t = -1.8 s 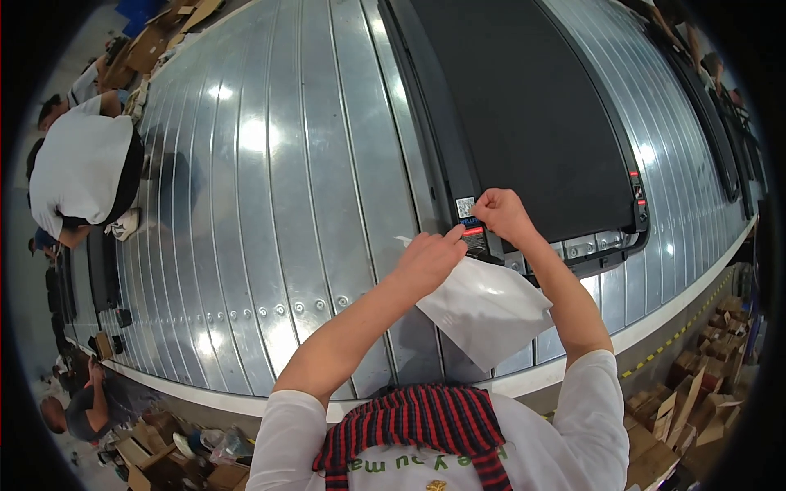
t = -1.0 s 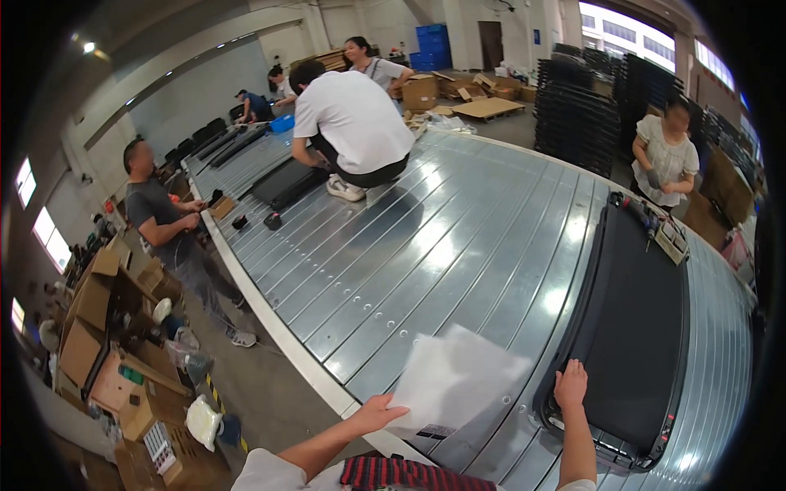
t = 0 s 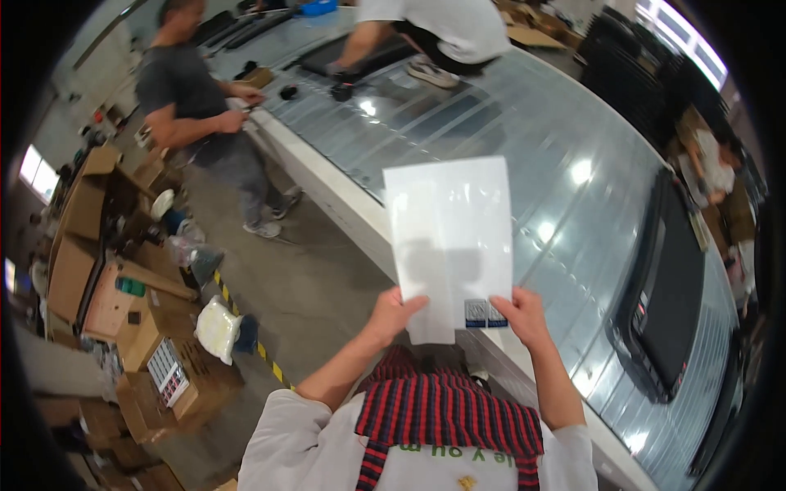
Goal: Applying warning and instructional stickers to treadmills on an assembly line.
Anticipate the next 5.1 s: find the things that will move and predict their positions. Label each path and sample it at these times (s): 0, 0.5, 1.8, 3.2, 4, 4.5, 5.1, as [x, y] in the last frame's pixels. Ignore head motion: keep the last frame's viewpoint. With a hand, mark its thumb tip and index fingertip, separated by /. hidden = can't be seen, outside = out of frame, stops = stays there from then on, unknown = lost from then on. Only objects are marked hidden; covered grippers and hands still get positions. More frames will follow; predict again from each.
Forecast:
white backing sheet with blue QR stickers: [451, 243] [386, 238] [236, 335] [174, 319] [222, 328] [240, 338] [206, 344]
empty white backing sheet: [424, 331] [318, 267] [217, 393] [147, 405] [135, 397] stops
left hand: [428, 299]/[430, 290] [343, 308]/[345, 301] [229, 411]/[229, 408] [146, 412]/[141, 415] [190, 380]/[181, 379] [194, 380]/[187, 381] [182, 384]/[183, 388]
right hand: [496, 302]/[495, 300] [417, 279]/[415, 277] [257, 336]/[259, 331] [177, 337]/[184, 334] [221, 345]/[229, 345] [238, 359]/[247, 360] [207, 363]/[214, 364]

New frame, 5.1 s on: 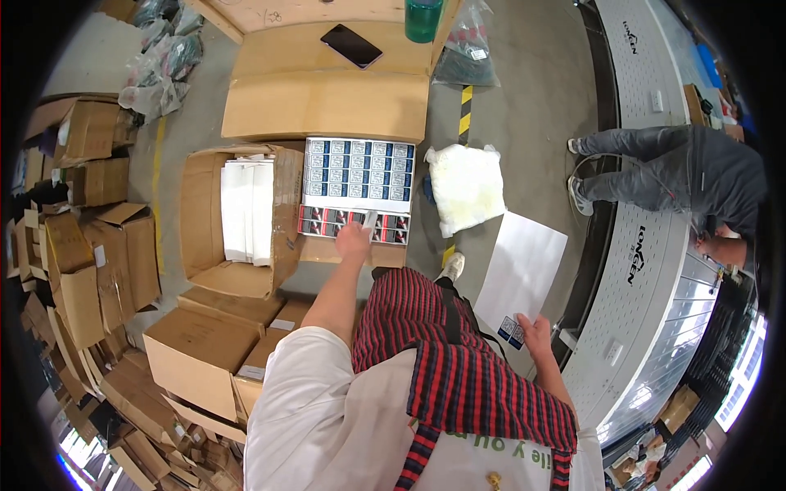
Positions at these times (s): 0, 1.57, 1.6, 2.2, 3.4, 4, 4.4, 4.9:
white backing sheet with blue QR stickers: [519, 277] [547, 328] [545, 332] [553, 318] [599, 423] [609, 432] [587, 457] [606, 450]
strip of red and black warning stickers: [354, 226] [519, 337] [517, 340] [518, 315] [614, 406] [617, 423] [594, 449] [594, 457]
left hand: [369, 230]/[360, 234] [401, 244]/[401, 237] [397, 245]/[398, 237] [423, 270]/[427, 250] [611, 404]/[609, 405] [609, 421]/[614, 419] [595, 446]/[595, 443] [604, 446]/[604, 441]
right hand: [520, 317]/[519, 316] [530, 357]/[527, 359] [529, 360]/[525, 361] [527, 346]/[524, 340] [572, 436]/[567, 426] [581, 455]/[580, 453] [581, 453]/[579, 450] [595, 458]/[591, 455]

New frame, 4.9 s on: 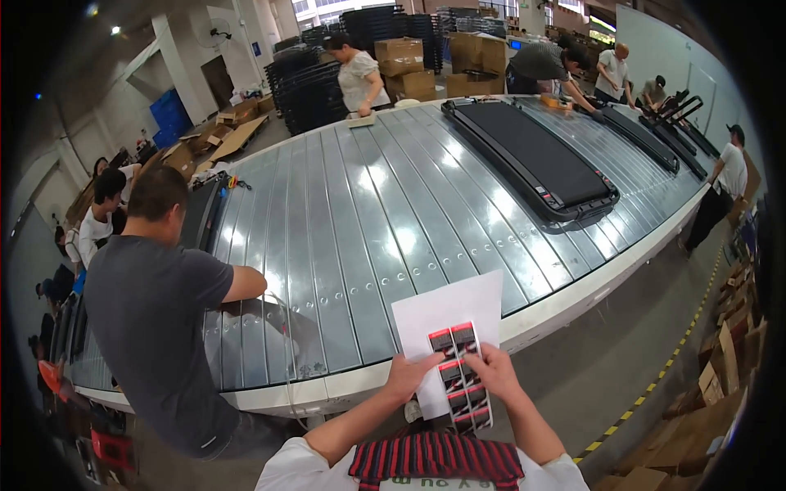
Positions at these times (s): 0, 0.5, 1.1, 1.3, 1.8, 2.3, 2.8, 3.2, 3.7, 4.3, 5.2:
white backing sheet with blue QR stickers: [448, 322] [404, 257] [389, 253] [390, 259] [391, 261] [364, 276] [351, 279] [353, 290] [340, 283] [311, 277] [280, 287]
strip of red and black warning stickers: [462, 377] [442, 296] [434, 270] [426, 274] [403, 270] [374, 285] [366, 289] [367, 303] [364, 302] [337, 296] [318, 302]
left hand: [436, 352]/[433, 347] [399, 283]/[401, 280] [389, 276]/[387, 275] [389, 281]/[387, 280] [389, 285]/[386, 284] [359, 292]/[358, 290] [346, 293]/[347, 291] [351, 299]/[348, 295] [344, 298]/[340, 293] [310, 293]/[306, 291] [280, 307]/[280, 301]
right hand: [467, 358]/[469, 363] [447, 282]/[446, 283] [430, 256]/[429, 261] [426, 261]/[425, 263] [399, 281]/[398, 275] [371, 289]/[367, 283] [358, 287]/[355, 284] [360, 292]/[359, 291] [348, 295]/[349, 296] [330, 287]/[327, 281] [332, 279]/[326, 263]

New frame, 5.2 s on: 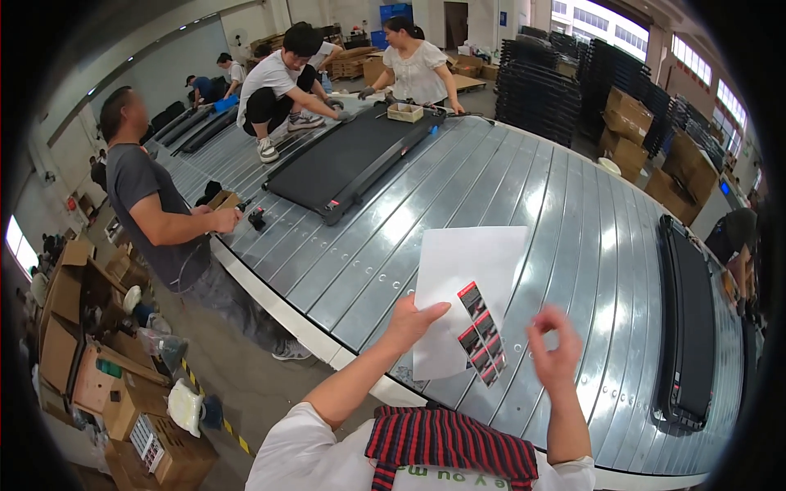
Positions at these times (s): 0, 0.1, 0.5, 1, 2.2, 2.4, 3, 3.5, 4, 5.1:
white backing sheet with blue QR stickers: [462, 288] [468, 285] [475, 312] [464, 345] [405, 328] [409, 348] [384, 335] [482, 422] [366, 391] [363, 346]
strip of red and black warning stickers: [483, 334] [493, 339] [486, 351] [458, 354] [404, 303] [412, 340] [391, 369] [486, 425] [394, 366] [374, 354]
single red and black warning sticker: [544, 314] [580, 266] [570, 268] [555, 270] [481, 287] [485, 278] [477, 333] [406, 363] [297, 289] [307, 254]
left hand: [448, 307]/[449, 297] [448, 310]/[450, 296] [449, 302]/[447, 292] [457, 316]/[452, 309] [378, 329]/[380, 317] [380, 353]/[394, 347] [377, 316]/[397, 319] [456, 428]/[460, 412] [361, 398]/[383, 426] [343, 349]/[362, 353]
right hand: [522, 337]/[532, 319] [540, 320]/[564, 288] [517, 323]/[524, 288] [515, 335]/[547, 282] [481, 336]/[488, 296] [481, 329]/[489, 287] [470, 373]/[480, 345] [403, 393]/[409, 372] [302, 313]/[305, 296] [304, 275]/[310, 265]

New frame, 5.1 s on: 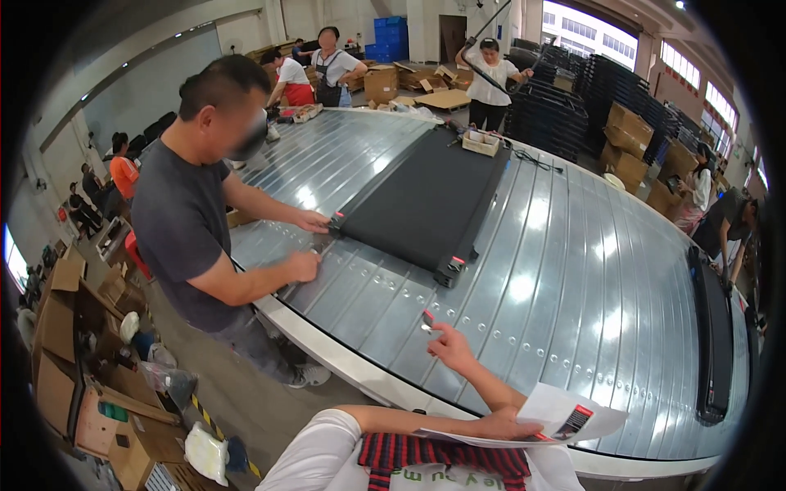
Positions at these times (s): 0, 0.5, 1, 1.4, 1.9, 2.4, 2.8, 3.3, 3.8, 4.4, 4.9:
white backing sheet with blue QR stickers: [553, 420] [505, 423] [479, 304] [392, 277] [390, 332] [386, 343] [376, 339] [366, 317] [361, 318] [384, 340] [369, 333]
strip of red and black warning stickers: [567, 425] [513, 429] [451, 316] [383, 291] hidden hidden hidden hidden hidden hidden hidden
single red and black warning sticker: [427, 319] [484, 298] [492, 334] [497, 361] [468, 352] [455, 355] [448, 362] [429, 364] [436, 350] [466, 293] [460, 247]
left hand: [540, 429]/[543, 425] [492, 417]/[498, 416] [461, 267]/[469, 271] [374, 279]/[377, 279] [377, 328]/[387, 325] [369, 339]/[378, 338] [360, 345]/[368, 343] [351, 329]/[356, 328] [342, 330]/[354, 327] [361, 343]/[375, 339] [344, 335]/[361, 328]
right hand: [429, 345]/[430, 331] [473, 318]/[483, 307] [528, 393]/[535, 389] [495, 371]/[498, 370] [472, 357]/[472, 362] [460, 359]/[460, 363] [452, 366]/[451, 371] [434, 369]/[432, 374] [431, 359]/[437, 359] [445, 315]/[464, 303] [436, 268]/[459, 253]

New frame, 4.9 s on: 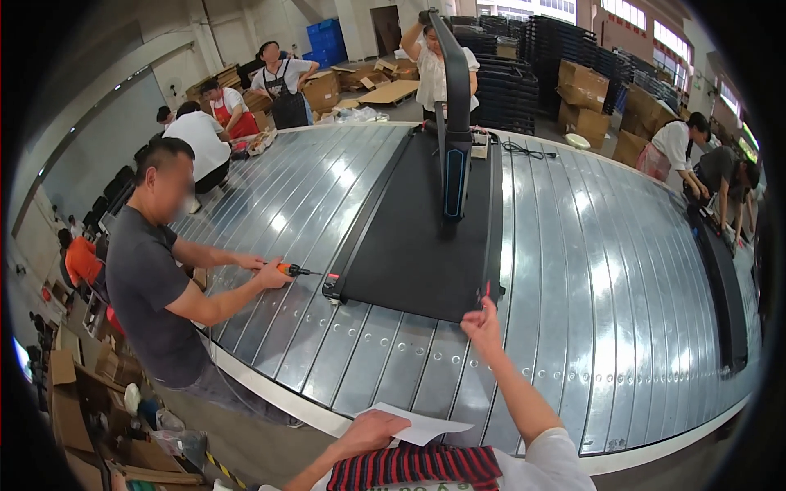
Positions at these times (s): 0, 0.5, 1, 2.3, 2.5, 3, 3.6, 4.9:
white backing sheet with blue QR stickers: [418, 426] [400, 404] [396, 391] [380, 404] [376, 418] [363, 413] [406, 382] [446, 341]
strip of red and black warning stickers: hidden hidden hidden hidden hidden hidden [374, 375] [440, 323]
single red and black warning sticker: [486, 290] [454, 181] [409, 208] [407, 278] [402, 300] [449, 338] [520, 375] [490, 300]
black treadmill handlebar frame: [454, 172] [383, 184] [368, 195] [389, 302] [381, 319] stops
left hand: [390, 435]/[408, 423] [383, 418]/[401, 406] [378, 409]/[396, 398] [369, 426]/[383, 417] [365, 435]/[379, 427] [345, 419]/[355, 413] [393, 351]/[402, 349] [464, 318]/[469, 317]
right hand: [465, 321]/[485, 296] [435, 230]/[457, 186] [411, 248]/[413, 210] [410, 323]/[411, 284] [408, 342]/[408, 303] [450, 355]/[459, 346] [519, 382]/[521, 384] [495, 298]/[497, 302]

